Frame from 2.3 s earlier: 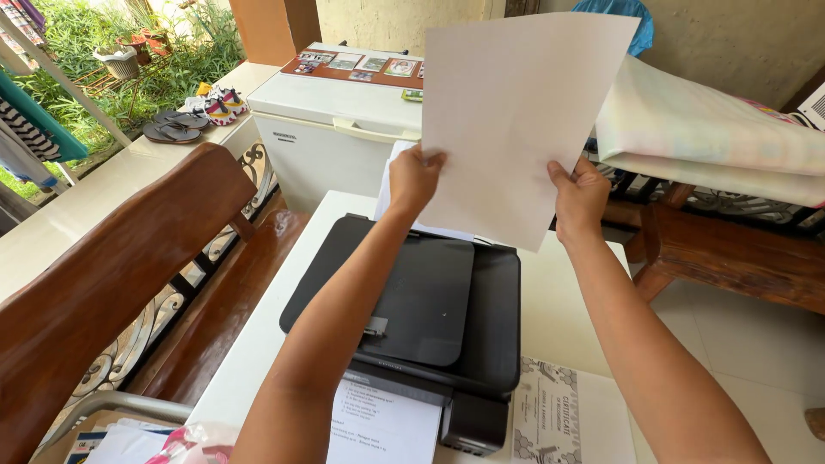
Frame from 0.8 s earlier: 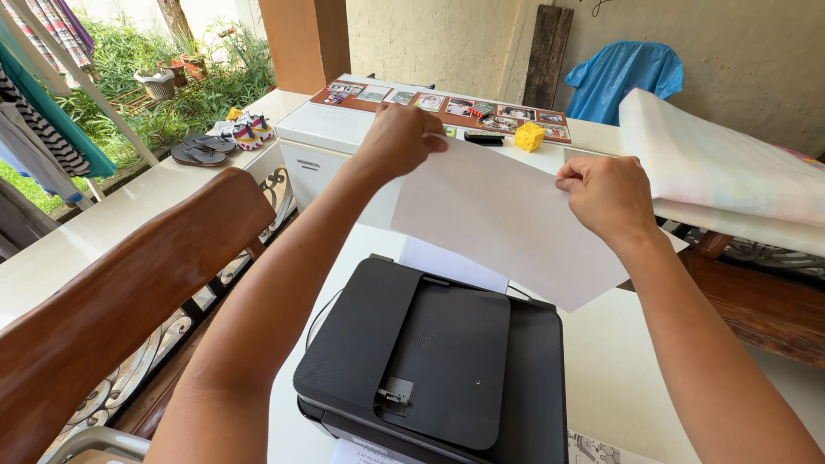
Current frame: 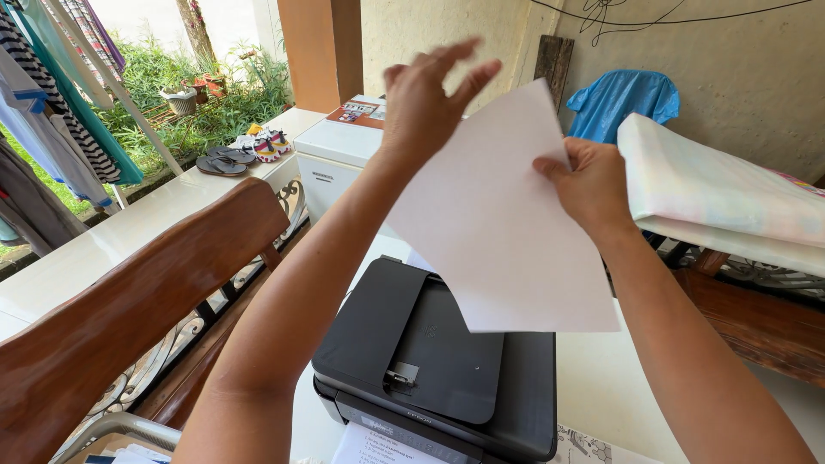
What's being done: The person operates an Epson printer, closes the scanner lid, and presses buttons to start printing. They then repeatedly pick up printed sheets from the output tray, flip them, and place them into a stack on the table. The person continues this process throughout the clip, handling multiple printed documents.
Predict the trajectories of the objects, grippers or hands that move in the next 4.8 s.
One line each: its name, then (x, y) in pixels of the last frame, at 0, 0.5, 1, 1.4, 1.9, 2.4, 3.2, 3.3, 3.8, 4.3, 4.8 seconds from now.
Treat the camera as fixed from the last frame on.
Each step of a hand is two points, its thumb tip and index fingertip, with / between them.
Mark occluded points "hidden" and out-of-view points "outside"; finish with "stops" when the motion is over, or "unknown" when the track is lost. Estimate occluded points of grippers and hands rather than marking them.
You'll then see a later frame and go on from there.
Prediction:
blank white sheet: (509, 222) (489, 172) (481, 193) (485, 214) (480, 221) (469, 234) stops
left hand: (494, 73)/(475, 41) (437, 185)/(397, 152) (432, 194)/(434, 191) (428, 222)/(426, 218) (421, 228)/(416, 223) (423, 236)/(413, 225) (403, 314)/(398, 293) (376, 368)/(370, 346) outside outside outside
right hand: (535, 166)/(536, 157) (538, 145)/(539, 142) (526, 181)/(527, 175) (519, 218)/(523, 214) (521, 217)/(521, 215) (519, 246)/(519, 246) (532, 321)/(522, 319) (524, 363)/(511, 358) outside outside outside

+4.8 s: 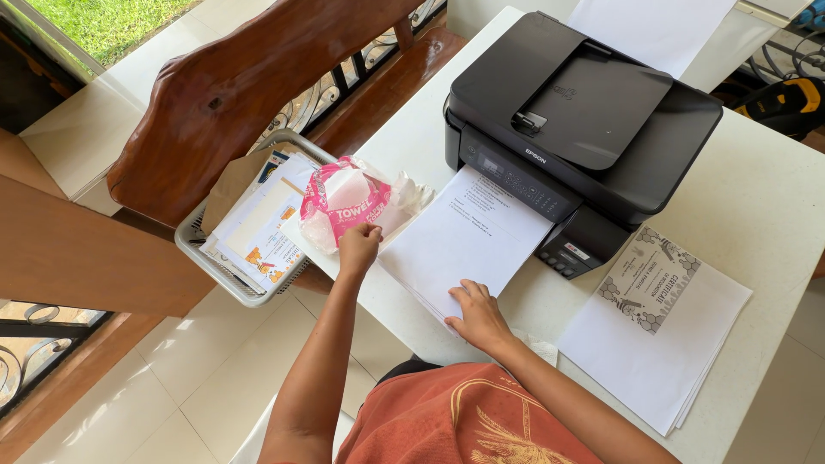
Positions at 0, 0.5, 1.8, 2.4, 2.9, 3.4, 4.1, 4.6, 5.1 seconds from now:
sheet with plain black text: (462, 245) (462, 245) (462, 245) (462, 245) (462, 245) (459, 244) (465, 244) (468, 286) (545, 236)
left hand: (378, 228)/(379, 231) (380, 228)/(382, 230) (397, 244)/(393, 241) (402, 241)/(396, 237) (414, 247)/(408, 232) (490, 292)/(468, 292) (473, 282)/(472, 284) (498, 305)/(466, 306) (450, 220)/(443, 213)
right hand: (447, 322)/(451, 292) (446, 321)/(451, 291) (478, 294)/(486, 286) (475, 294)/(484, 284) (495, 293)/(488, 293) (516, 279)/(484, 281) (508, 281)/(506, 289) (489, 296)/(482, 280) (591, 276)/(575, 257)

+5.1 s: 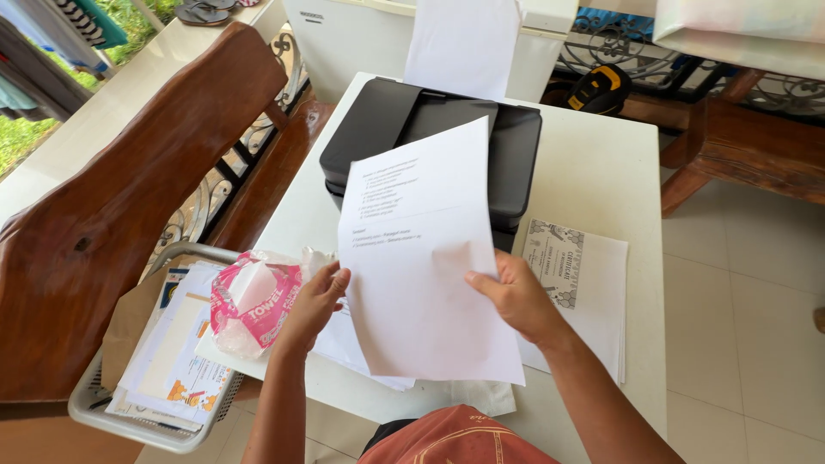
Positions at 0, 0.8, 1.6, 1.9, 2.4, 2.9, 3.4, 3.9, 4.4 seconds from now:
sheet with plain black text: (423, 255) (580, 298) (572, 297) stops
yellow-highlighted text sheet: (338, 345) (338, 345) (338, 345) (338, 345) (338, 345) (385, 290) (386, 289) (383, 292) (393, 317)
left hand: (347, 269)/(344, 264) (520, 313)/(517, 308) (510, 315)/(505, 305) (445, 308)/(441, 302) (416, 331)/(402, 318) (424, 325)/(406, 320) (419, 324)/(407, 324) (406, 327)/(402, 328) (349, 291)/(327, 290)
right hand: (469, 275)/(454, 263) (626, 328)/(643, 326) (586, 310)/(584, 308) (493, 304)/(485, 297) (443, 316)/(426, 327) (443, 306)/(416, 323) (444, 307)/(416, 321) (430, 305)/(433, 308) (417, 317)/(410, 315)

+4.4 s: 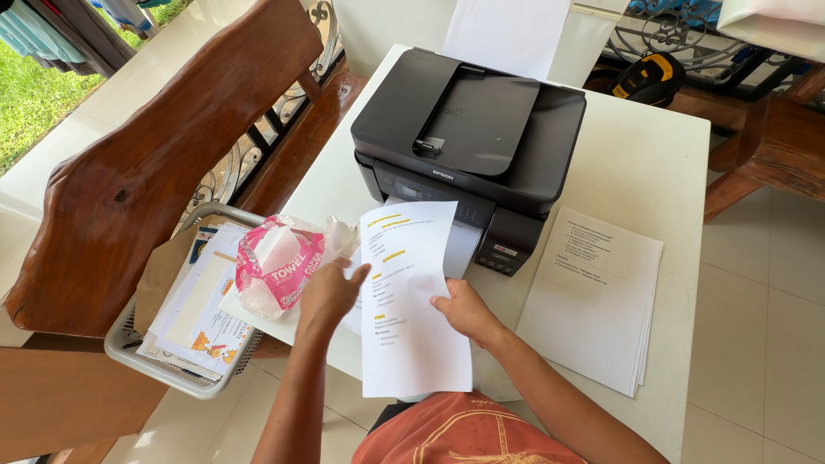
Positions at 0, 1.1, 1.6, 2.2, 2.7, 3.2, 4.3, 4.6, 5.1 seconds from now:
yellow-highlighted text sheet: (410, 296) (644, 281) (594, 294) stops
yellow-highlighted sheet with two-column list: (462, 250) (462, 250) (462, 250) (462, 250) (462, 250) (462, 250) (411, 261) stops
left hand: (367, 267)/(345, 265) (554, 290)/(551, 291) (523, 314)/(525, 308) (510, 311)/(503, 305) (425, 309)/(412, 297) (444, 319)/(424, 310) (442, 315)/(427, 313) (438, 309)/(425, 310) (420, 307)/(417, 309)
right hand: (433, 299)/(426, 297) (675, 322)/(679, 315) (628, 328)/(644, 324) (570, 305)/(561, 300) (457, 305)/(441, 315) (463, 295)/(438, 308) (462, 293)/(436, 308) (463, 294)/(436, 309) (449, 286)/(446, 295)

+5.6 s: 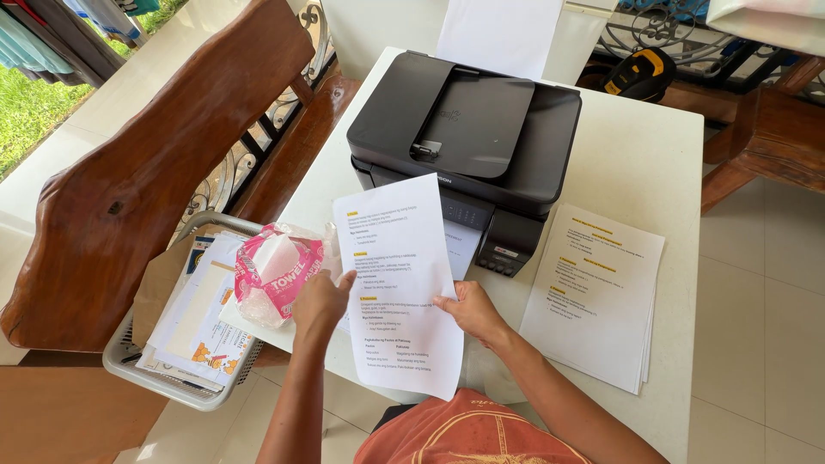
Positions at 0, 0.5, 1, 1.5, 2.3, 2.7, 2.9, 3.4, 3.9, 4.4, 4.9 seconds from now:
yellow-highlighted sheet with two-column list: (400, 286) (409, 278) (401, 316) (398, 318) (391, 306) (453, 260) (517, 238) (644, 297) (593, 294) (594, 285) (594, 285)
blank white sheet: hidden hidden (447, 362) (445, 339) (441, 305) (410, 316) (410, 316) (410, 316) (410, 316) (410, 316) (414, 308)
left hand: (352, 272)/(327, 277) (362, 256)/(333, 237) (434, 276)/(427, 295) (424, 276)/(426, 284) (397, 268)/(405, 274) (479, 276)/(480, 270) (481, 261)/(458, 231) (545, 296)/(545, 290) (523, 308)/(522, 296) (505, 305)/(502, 286) (408, 298)/(399, 286)
right hand: (436, 300)/(431, 301) (439, 284)/(436, 283) (415, 308)/(415, 284) (415, 306)/(423, 273) (430, 285)/(460, 253) (488, 258)/(479, 249) (573, 254)/(561, 237) (698, 313)/(693, 307) (632, 330)/(645, 326) (552, 309)/(547, 303) (457, 322)/(458, 319)

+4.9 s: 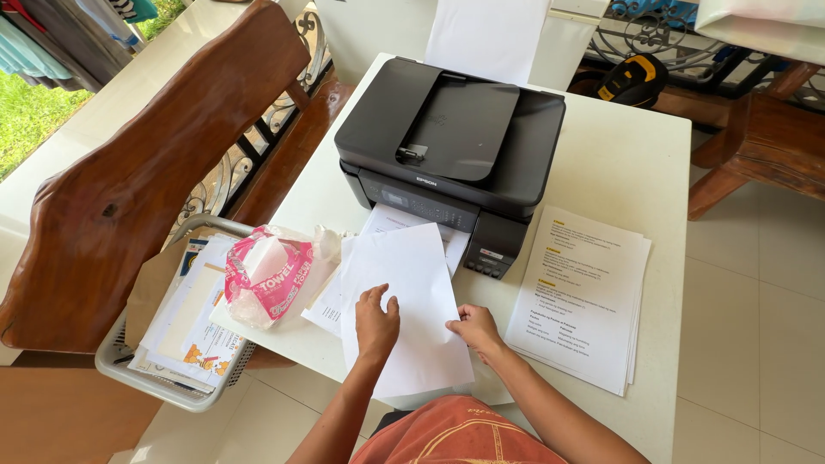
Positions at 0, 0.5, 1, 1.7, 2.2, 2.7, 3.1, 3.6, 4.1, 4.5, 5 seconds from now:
blank white sheet: (404, 309) (389, 291) (362, 201) outside outside outside (496, 4) (494, 24) (489, 14) stops
left hand: (396, 299)/(388, 287) (403, 272)/(417, 247) (399, 150)/(396, 147) outside outside outside (443, 8)/(448, 5) (439, 29)/(440, 30) (434, 25)/(432, 21) (419, 57)/(414, 47) (350, 226)/(346, 219)
right hand: (446, 323)/(447, 321) (424, 277)/(424, 273) (576, 164)/(574, 165) outside outside (551, 7)/(545, 14) (542, 39)/(538, 42) (524, 53)/(533, 58) (528, 29)/(548, 11) (507, 43)/(503, 39) (444, 225)/(435, 232)

